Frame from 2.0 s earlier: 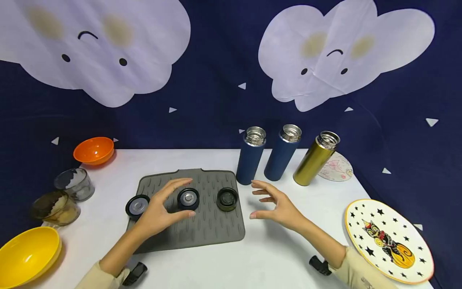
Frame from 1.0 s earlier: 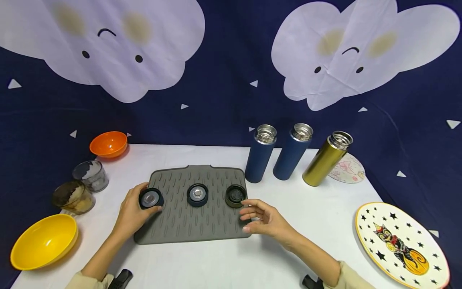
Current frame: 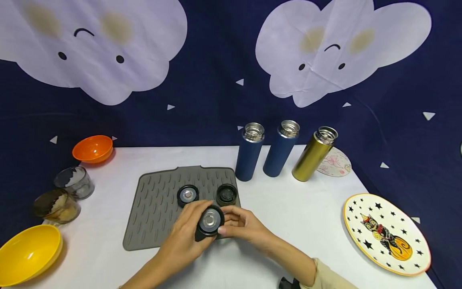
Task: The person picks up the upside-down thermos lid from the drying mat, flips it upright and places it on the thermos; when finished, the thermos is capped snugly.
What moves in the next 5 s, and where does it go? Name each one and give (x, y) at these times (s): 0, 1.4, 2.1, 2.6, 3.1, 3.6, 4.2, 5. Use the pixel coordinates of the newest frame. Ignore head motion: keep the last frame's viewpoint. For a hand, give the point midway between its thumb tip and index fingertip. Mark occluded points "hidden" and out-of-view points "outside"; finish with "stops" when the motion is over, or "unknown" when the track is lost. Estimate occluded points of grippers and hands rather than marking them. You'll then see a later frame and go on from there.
navy lid with silver top: (211, 220) (232, 230) (228, 230) (222, 220) (219, 219) (233, 192) (276, 172) (276, 177)
navy thermos body: (248, 154) (248, 154) (248, 154) (248, 154) (248, 155) (263, 188) (261, 201) (262, 202)
left hand: (214, 219) (231, 224) (239, 229) (232, 220) (230, 218) (241, 191) (280, 173) (270, 174)
right hand: (218, 221) (231, 230) (230, 230) (251, 160) (250, 146) (262, 178) (262, 194) (262, 193)

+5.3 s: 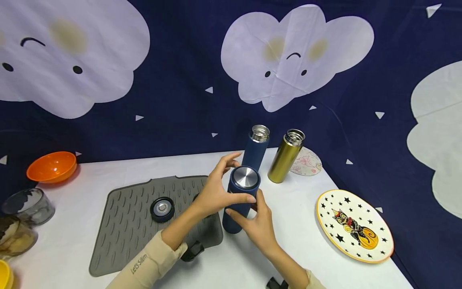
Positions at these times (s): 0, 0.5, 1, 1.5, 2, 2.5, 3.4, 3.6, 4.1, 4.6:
navy lid with silver top: (245, 180) (245, 180) (245, 181) (244, 180) (244, 181) (243, 182) (244, 183) (241, 185) (243, 182) (233, 133)
navy thermos body: (238, 207) (238, 207) (237, 207) (237, 208) (236, 211) (236, 211) (236, 211) (235, 211) (236, 210) (228, 159)
left hand: (247, 173) (247, 179) (246, 180) (249, 176) (252, 182) (249, 183) (252, 185) (250, 191) (247, 186) (166, 198)
right hand: (236, 198) (236, 199) (237, 199) (236, 198) (236, 199) (236, 199) (236, 199) (235, 199) (237, 198) (227, 152)

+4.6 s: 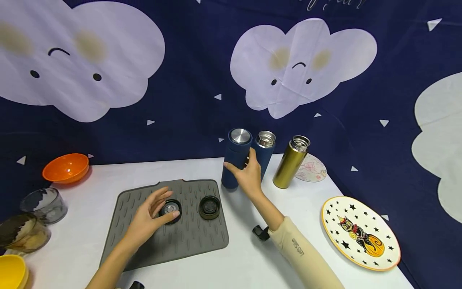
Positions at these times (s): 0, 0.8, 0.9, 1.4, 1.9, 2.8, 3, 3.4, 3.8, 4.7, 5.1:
navy lid with black display top: (170, 210) (169, 210) (170, 211) (195, 218) (211, 230) (218, 240) (219, 240) (215, 234) (211, 234) (222, 195) (259, 172)
navy thermos body: (263, 154) (263, 154) (263, 154) (263, 154) (263, 154) (263, 154) (263, 154) (263, 154) (261, 156) (260, 201) (259, 202)
left hand: (175, 199) (173, 210) (173, 211) (200, 218) (216, 228) (230, 240) (231, 240) (228, 234) (222, 233) (232, 194) (265, 173)
right hand: (234, 156) (236, 163) (236, 168) (210, 208) (209, 228) (223, 250) (225, 244) (262, 160) (260, 155) (254, 199) (254, 199)

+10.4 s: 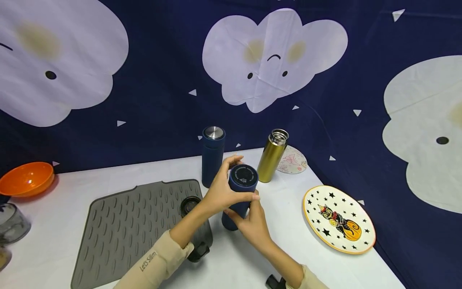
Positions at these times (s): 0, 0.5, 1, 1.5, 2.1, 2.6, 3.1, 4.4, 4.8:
navy lid with black display top: (243, 178) (243, 179) (243, 179) (243, 179) (234, 189) (247, 139) (243, 135) stops
gold thermos lid: (191, 206) (191, 206) (191, 206) (191, 206) (191, 206) (190, 211) (188, 209) (203, 215) (206, 215)
navy thermos body: (236, 208) (235, 208) (236, 206) (235, 210) (229, 213) (238, 164) (237, 159) stops
left hand: (249, 174) (249, 173) (248, 178) (250, 174) (244, 195) (190, 197) (193, 208) (210, 214) (209, 212)
right hand: (234, 198) (234, 198) (235, 198) (234, 198) (231, 201) (240, 158) (239, 155) (206, 216) (210, 217)

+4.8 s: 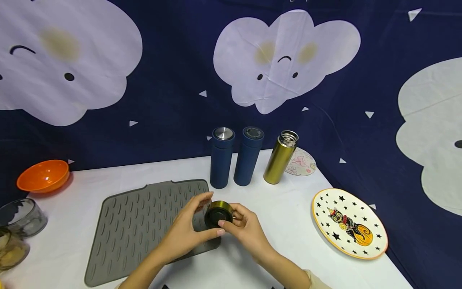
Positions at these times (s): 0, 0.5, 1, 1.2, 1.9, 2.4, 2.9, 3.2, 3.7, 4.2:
gold thermos lid: (219, 214) (223, 218) (221, 224) (220, 224) (204, 215) (202, 213) (215, 190) (234, 177) (251, 175) (252, 177)
gold thermos body: (280, 158) (280, 158) (280, 158) (280, 158) (280, 158) (280, 160) (251, 193) (246, 205) stops
left hand: (219, 212) (220, 216) (229, 224) (227, 223) (210, 215) (208, 214) (221, 191) (239, 177) (258, 177) (254, 175)
right hand: (219, 217) (230, 216) (227, 225) (226, 222) (285, 153) (280, 154) (252, 184) (244, 194) stops

